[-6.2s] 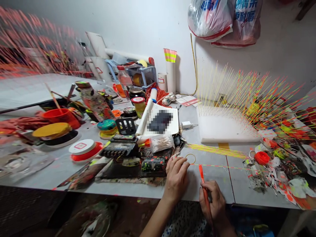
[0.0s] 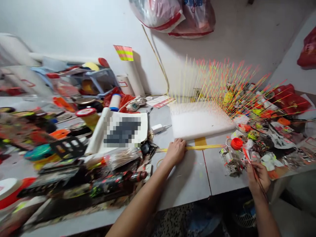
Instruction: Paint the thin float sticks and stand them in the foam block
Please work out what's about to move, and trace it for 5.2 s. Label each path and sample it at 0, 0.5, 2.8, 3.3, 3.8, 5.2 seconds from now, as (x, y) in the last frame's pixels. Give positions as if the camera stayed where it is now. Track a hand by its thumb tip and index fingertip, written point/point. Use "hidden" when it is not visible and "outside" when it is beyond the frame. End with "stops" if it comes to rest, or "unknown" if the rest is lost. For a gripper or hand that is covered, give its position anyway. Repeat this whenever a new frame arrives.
orange-stained paintbrush: (255, 172) (249, 138) hidden hidden hidden (247, 182)
thin yellow float stick: hidden hidden (208, 176) (208, 176) (207, 164) (204, 161)
left hand: (185, 148)/(185, 148) (189, 144)/(190, 147) (197, 178)/(202, 177) (197, 177)/(201, 177) (192, 166)/(196, 168) (192, 164)/(195, 164)
right hand: (248, 164)/(251, 164) (242, 135)/(245, 141) unknown

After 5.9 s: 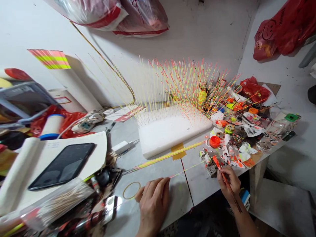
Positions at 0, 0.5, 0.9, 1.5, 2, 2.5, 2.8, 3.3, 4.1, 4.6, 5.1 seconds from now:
orange-stained paintbrush: (226, 180) (225, 180) (229, 179) (217, 191) (217, 188) (218, 189) (214, 196) (210, 193) (207, 201) (203, 198) (198, 208)
thin yellow float stick: (182, 172) (182, 172) (182, 172) (173, 177) (173, 177) (173, 178) stops
left hand: (166, 182)/(169, 180) (166, 182)/(169, 180) (165, 183)/(169, 180) (151, 192)/(154, 188) stops
right hand: (220, 172)/(220, 173) (220, 171)/(219, 172) (222, 171)/(223, 171) (213, 180)/(211, 180) (212, 179)/(211, 178) (214, 179)/(213, 179) (209, 186)/(207, 185) (206, 183)/(204, 183) (202, 190)/(200, 191) (199, 186)/(197, 187) (194, 196)/(191, 197)

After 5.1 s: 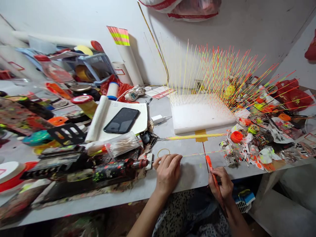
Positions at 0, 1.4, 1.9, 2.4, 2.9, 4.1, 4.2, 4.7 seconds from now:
orange-stained paintbrush: (216, 184) (205, 181) (205, 185) (198, 184) (198, 187) (188, 190) (185, 192) (179, 188)
thin yellow float stick: (196, 155) (194, 155) (194, 155) (196, 156) (195, 155) (184, 158) stops
left hand: (178, 159)/(182, 157) (177, 160)/(182, 159) (176, 160)/(182, 159) (176, 160)/(182, 159) (175, 160)/(181, 159) (163, 164)/(170, 161) (162, 164)/(169, 162) (160, 165)/(168, 162)
right hand: (213, 174)/(211, 173) (203, 172)/(200, 171) (202, 177)/(200, 176) (195, 175)/(192, 173) (195, 178)/(192, 178) (185, 182)/(182, 179) (182, 184)/(178, 182) (177, 180)/(174, 178)

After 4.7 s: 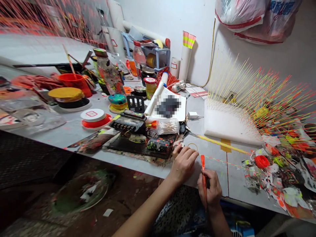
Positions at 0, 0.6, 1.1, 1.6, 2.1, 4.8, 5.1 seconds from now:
orange-stained paintbrush: (204, 184) (203, 188) (198, 183) (197, 181) (198, 187) (268, 196) (269, 196)
thin yellow float stick: (213, 159) (212, 159) (211, 158) (211, 158) (211, 159) (238, 101) hidden
left hand: (193, 156)/(199, 157) (191, 155)/(197, 156) (187, 155)/(193, 153) (188, 155)/(193, 154) (187, 154)/(193, 153) (238, 125)/(236, 123) (228, 148)/(229, 145)
right hand: (203, 176)/(201, 173) (201, 180)/(199, 177) (197, 176)/(194, 174) (197, 173)/(193, 171) (196, 181)/(194, 179) (263, 190)/(265, 191) (265, 191)/(265, 190)

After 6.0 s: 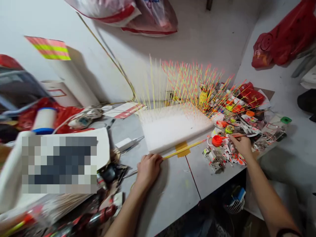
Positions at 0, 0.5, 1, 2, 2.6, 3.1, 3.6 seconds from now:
orange-stained paintbrush: (236, 136) (228, 131) (233, 129) hidden hidden (259, 164) (235, 180)
thin yellow float stick: hidden (175, 151) (175, 154) (193, 179) (190, 184) (184, 172) (188, 168)
left hand: (160, 159)/(162, 160) (162, 157)/(163, 159) (162, 157)/(163, 160) (175, 186)/(183, 180) (170, 192)/(177, 190) (168, 181)/(172, 180) (176, 176)/(178, 176)
right hand: (230, 134)/(230, 138) (219, 132)/(223, 138) (225, 129)/(228, 135) unknown

